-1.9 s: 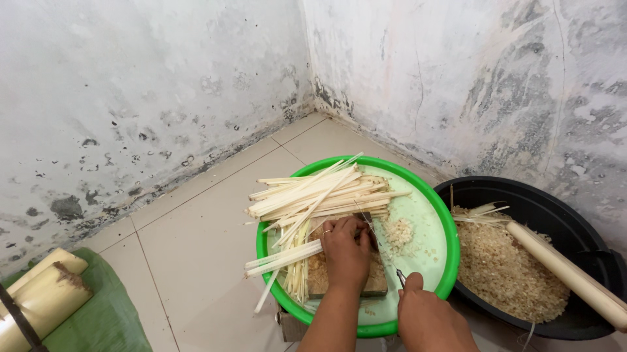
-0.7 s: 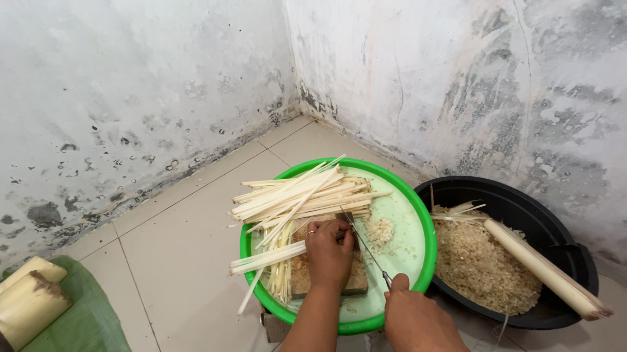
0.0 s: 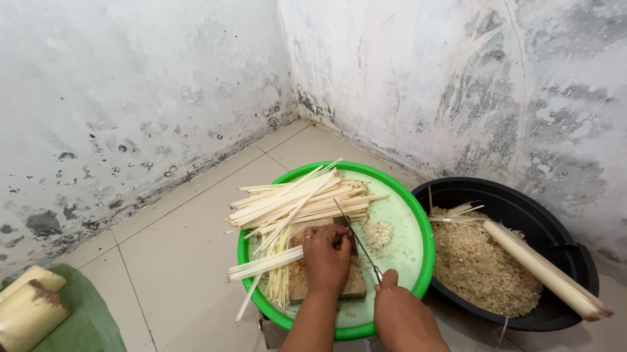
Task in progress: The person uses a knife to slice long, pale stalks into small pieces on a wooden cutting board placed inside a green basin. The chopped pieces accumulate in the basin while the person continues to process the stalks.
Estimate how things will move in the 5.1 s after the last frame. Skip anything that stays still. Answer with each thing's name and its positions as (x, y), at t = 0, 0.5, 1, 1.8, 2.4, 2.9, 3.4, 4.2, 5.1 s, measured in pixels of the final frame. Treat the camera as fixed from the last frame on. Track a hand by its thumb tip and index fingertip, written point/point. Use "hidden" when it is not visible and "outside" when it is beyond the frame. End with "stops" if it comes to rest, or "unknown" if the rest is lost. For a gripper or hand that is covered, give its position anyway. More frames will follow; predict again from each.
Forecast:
kitchen knife: (363, 248) (369, 264) (358, 249) (367, 258) (362, 247) (364, 259) (358, 249) (365, 257) (366, 259)
right hand: (378, 286)/(390, 293) (394, 309)/(400, 307) (379, 294)/(383, 290) (397, 309)/(400, 303) (379, 288)/(390, 291) (396, 317)/(398, 304) (381, 296)/(383, 290) (400, 310)/(399, 301) (382, 297)/(394, 302)

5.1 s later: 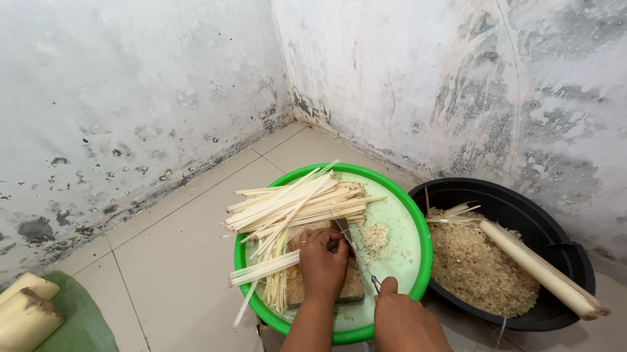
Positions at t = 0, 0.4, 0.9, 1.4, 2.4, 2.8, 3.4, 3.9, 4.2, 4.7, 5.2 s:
kitchen knife: (362, 260) (362, 260) (354, 249) (360, 259) (363, 252) (363, 260) (354, 250) (362, 258) (362, 258) (357, 246) (363, 259)
right hand: (379, 298)/(390, 303) (395, 311)/(396, 302) (382, 296)/(383, 287) (384, 306)/(394, 301) (382, 286)/(394, 292) (393, 309)/(398, 302) (382, 296)/(382, 287) (380, 296)/(393, 301) (395, 307)/(396, 297) (384, 292)/(386, 286) (383, 298)/(398, 301)

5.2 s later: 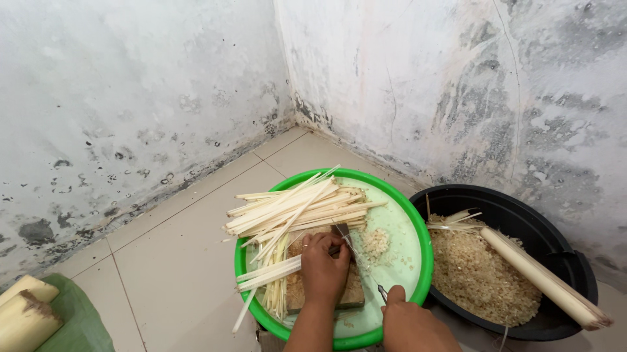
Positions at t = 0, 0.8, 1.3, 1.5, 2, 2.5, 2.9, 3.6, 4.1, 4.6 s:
kitchen knife: (364, 267) (353, 256) (367, 262) (367, 268) (358, 261) (361, 257) (365, 268) (354, 257) (363, 264) (359, 259)
right hand: (384, 307)/(399, 310) (384, 306)/(382, 299) (387, 298)/(399, 305) (385, 306)/(399, 311) (390, 309)/(389, 301) (380, 292)/(391, 297) (383, 306)/(398, 309) (381, 306)/(380, 297) (380, 299)/(394, 305) (390, 304)/(389, 297)

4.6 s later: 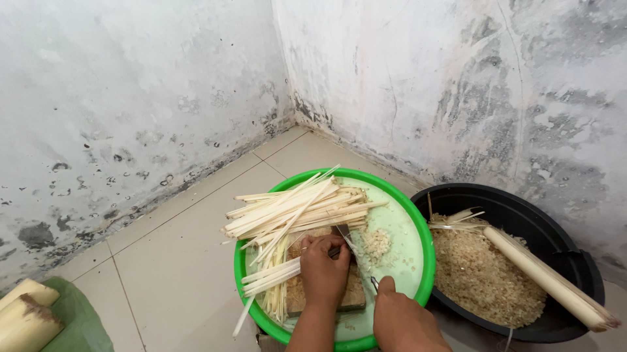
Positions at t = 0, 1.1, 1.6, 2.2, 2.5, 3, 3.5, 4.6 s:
right hand: (392, 307)/(391, 299) (387, 309)/(400, 312) (387, 307)/(385, 300) (386, 310)/(401, 311) (394, 317)/(396, 308) (381, 299)/(387, 301) (384, 304)/(399, 309) (384, 299)/(396, 304)

